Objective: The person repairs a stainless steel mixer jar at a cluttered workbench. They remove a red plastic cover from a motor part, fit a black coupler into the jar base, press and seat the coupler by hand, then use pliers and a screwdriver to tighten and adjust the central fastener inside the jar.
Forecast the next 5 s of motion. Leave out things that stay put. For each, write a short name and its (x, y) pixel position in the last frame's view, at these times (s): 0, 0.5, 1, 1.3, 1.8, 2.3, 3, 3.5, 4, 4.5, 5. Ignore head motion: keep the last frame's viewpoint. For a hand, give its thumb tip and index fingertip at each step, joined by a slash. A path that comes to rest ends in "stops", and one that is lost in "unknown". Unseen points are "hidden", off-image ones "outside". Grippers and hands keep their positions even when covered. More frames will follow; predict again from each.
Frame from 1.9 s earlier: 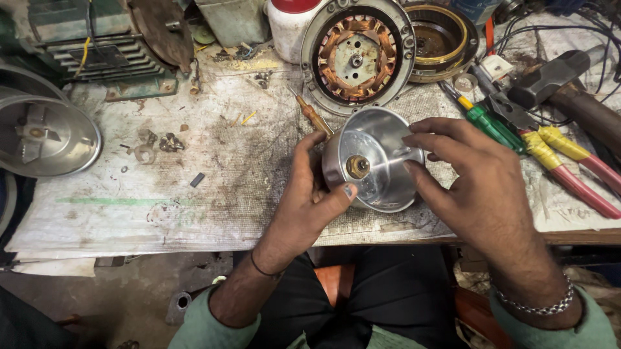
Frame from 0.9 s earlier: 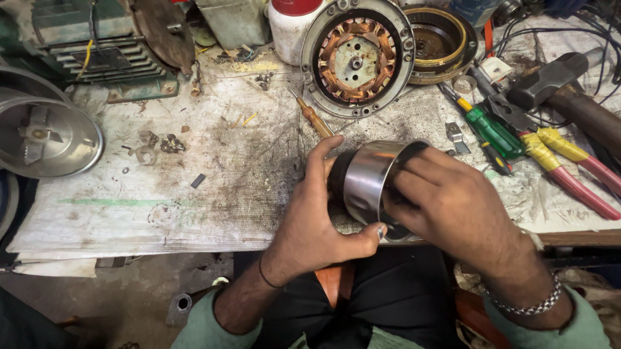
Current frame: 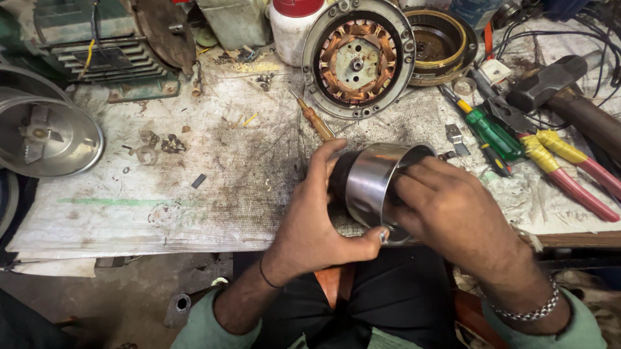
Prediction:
left hand: (378, 234)/(342, 136) (378, 233)/(343, 136) (373, 227)/(340, 132) (385, 237)/(348, 137) (378, 232)/(345, 139) (371, 225)/(341, 137) (379, 232)/(346, 137) (371, 226)/(339, 135) stops
right hand: (394, 218)/(398, 191) (386, 204)/(393, 175) (384, 208)/(380, 177) (391, 213)/(378, 172) (379, 208)/(371, 168) (382, 208)/(384, 190) (388, 211)/(385, 164) (380, 195)/(380, 159) (376, 188)/(392, 157) (378, 187)/(395, 159) (384, 191)/(391, 163)

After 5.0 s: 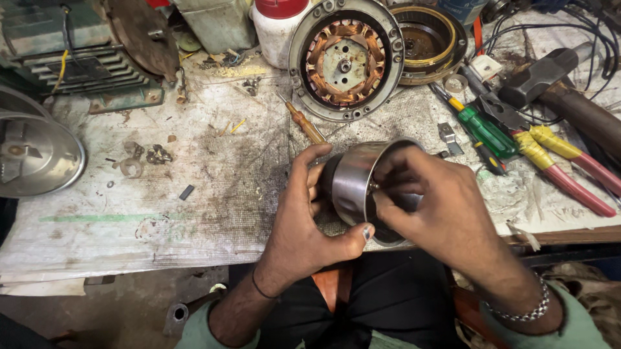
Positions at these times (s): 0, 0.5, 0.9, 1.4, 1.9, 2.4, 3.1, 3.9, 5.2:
stainless steel mixer jar with black base: (371, 186) (371, 186) (371, 187) (370, 186) (369, 186) (368, 185) (371, 182) (286, 132) (341, 163)
amber-handled tester screwdriver: (302, 121) (302, 121) (302, 121) (302, 121) (302, 121) (302, 121) (302, 121) hidden (498, 110)
left hand: (364, 232)/(328, 145) (363, 230)/(328, 143) (364, 233)/(329, 144) (362, 230)/(327, 144) (364, 232)/(329, 146) (359, 226)/(327, 145) (350, 221)/(324, 144) (259, 180)/(238, 119) (320, 217)/(285, 126)
right hand: (379, 198)/(385, 168) (382, 218)/(380, 195) (387, 222)/(383, 202) (377, 202)/(390, 171) (374, 200)/(387, 173) (387, 187)/(393, 165) (500, 151)/(510, 131) (474, 160)/(477, 143) (501, 137)/(499, 91)

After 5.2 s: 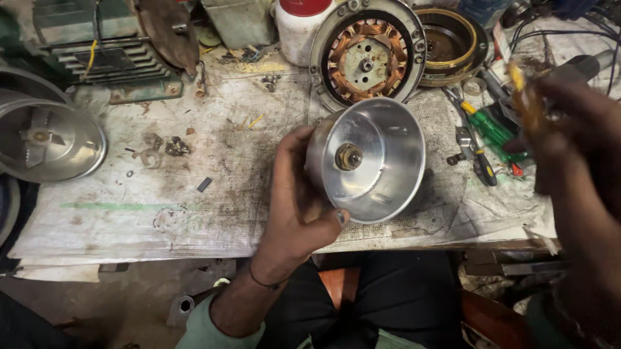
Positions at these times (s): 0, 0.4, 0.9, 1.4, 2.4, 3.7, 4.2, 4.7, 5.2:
stainless steel mixer jar with black base: (366, 160) (373, 161) (375, 162) (377, 163) (366, 163) (378, 172) (381, 176) (376, 167) (373, 163)
amber-handled tester screwdriver: (529, 111) (420, 187) (415, 185) (415, 189) (411, 173) (418, 193) (426, 200) (415, 191) (413, 187)
left hand: (342, 212)/(311, 121) (349, 208)/(323, 128) (353, 207)/(328, 129) (354, 211)/(328, 131) (364, 211)/(328, 132) (373, 223)/(343, 138) (375, 225)/(349, 141) (355, 210)/(339, 134) (358, 201)/(334, 131)
right hand: (530, 139)/(529, 93) (418, 208)/(419, 177) (416, 203)/(415, 177) (414, 209)/(417, 183) (412, 188)/(409, 154) (411, 217)/(396, 186) (418, 226)/(400, 193) (412, 215)/(395, 181) (400, 205)/(397, 184)

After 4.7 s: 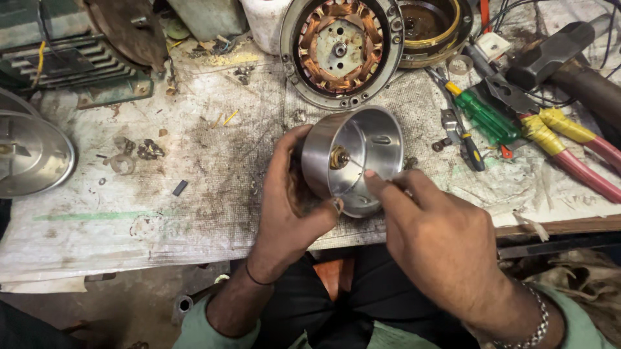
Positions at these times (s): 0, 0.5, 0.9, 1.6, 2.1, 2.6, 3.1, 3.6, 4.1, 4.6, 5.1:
amber-handled tester screwdriver: (392, 184) (388, 181) (385, 186) (388, 184) (386, 182) (391, 196) (384, 186) (390, 185) (388, 184) (406, 170) (376, 189)
left hand: (333, 207)/(312, 127) (334, 197)/(306, 124) (338, 205)/(310, 126) (333, 209)/(306, 124) (334, 205)/(304, 125) (358, 218)/(312, 134) (337, 208)/(303, 129) (334, 206)/(303, 129) (335, 205)/(302, 130) (339, 200)/(300, 131) (349, 207)/(304, 130)
right hand: (393, 208)/(375, 174) (379, 199)/(375, 176) (374, 202)/(369, 178) (376, 188)/(368, 170) (380, 204)/(369, 178) (384, 222)/(369, 180) (382, 206)/(368, 180) (386, 208)/(371, 182) (394, 214)/(361, 175) (399, 193)/(390, 160) (365, 226)/(365, 153)

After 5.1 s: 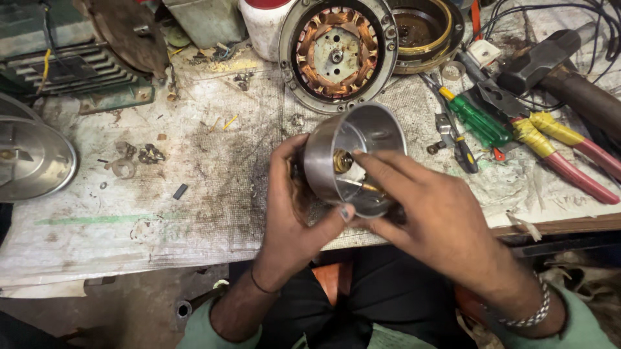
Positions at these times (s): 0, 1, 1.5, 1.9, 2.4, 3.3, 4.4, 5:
stainless steel mixer jar with black base: (354, 160) (370, 173) (367, 164) (349, 167) stops
amber-handled tester screwdriver: (374, 190) (399, 241) (452, 132) (409, 145) stops
pliers with red and yellow handles: (539, 132) (539, 132) (539, 132) (535, 132) (553, 83) (388, 76) (401, 88) (388, 87)
left hand: (348, 209)/(303, 134) (371, 222)/(323, 143) (367, 210)/(316, 134) (367, 215)/(308, 128) (369, 216)/(297, 126) (367, 213)/(293, 131) stops
right hand: (363, 227)/(362, 156) (384, 249)/(364, 175) (442, 148)/(449, 101) (546, 172)/(567, 148) (525, 118)/(545, 97) outside/(396, 2) outside/(408, 35) (388, 31)/(386, 25)

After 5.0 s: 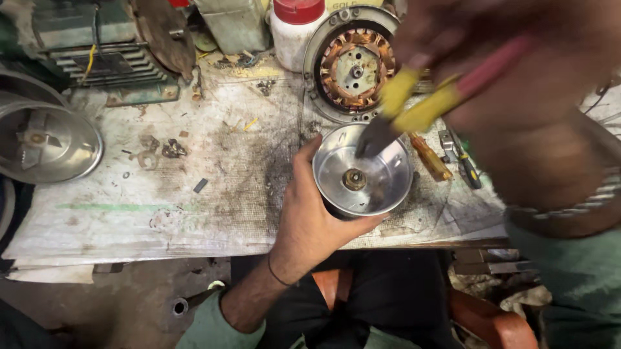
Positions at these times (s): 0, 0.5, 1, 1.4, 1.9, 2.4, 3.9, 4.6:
stainless steel mixer jar with black base: (362, 173) (361, 172) (365, 182) (337, 155) (356, 147) (348, 167) (385, 184) (386, 197)
pliers with red and yellow handles: (415, 102) (426, 120) (496, 116) (470, 135) (476, 133) stops
left hand: (383, 216)/(317, 135) (382, 214)/(317, 138) (378, 216)/(328, 153) (356, 199)/(314, 175) (310, 153)/(347, 157) (301, 150)/(333, 137) (381, 250)/(298, 132) (395, 248)/(339, 154)
right hand: (417, 55)/(417, 50) (459, 64)/(459, 55) (485, 137)/(484, 133) (445, 229)/(445, 175) (370, 193)/(410, 115) (378, 194)/(385, 143) (435, 169)/(402, 151) (374, 278)/(387, 194)

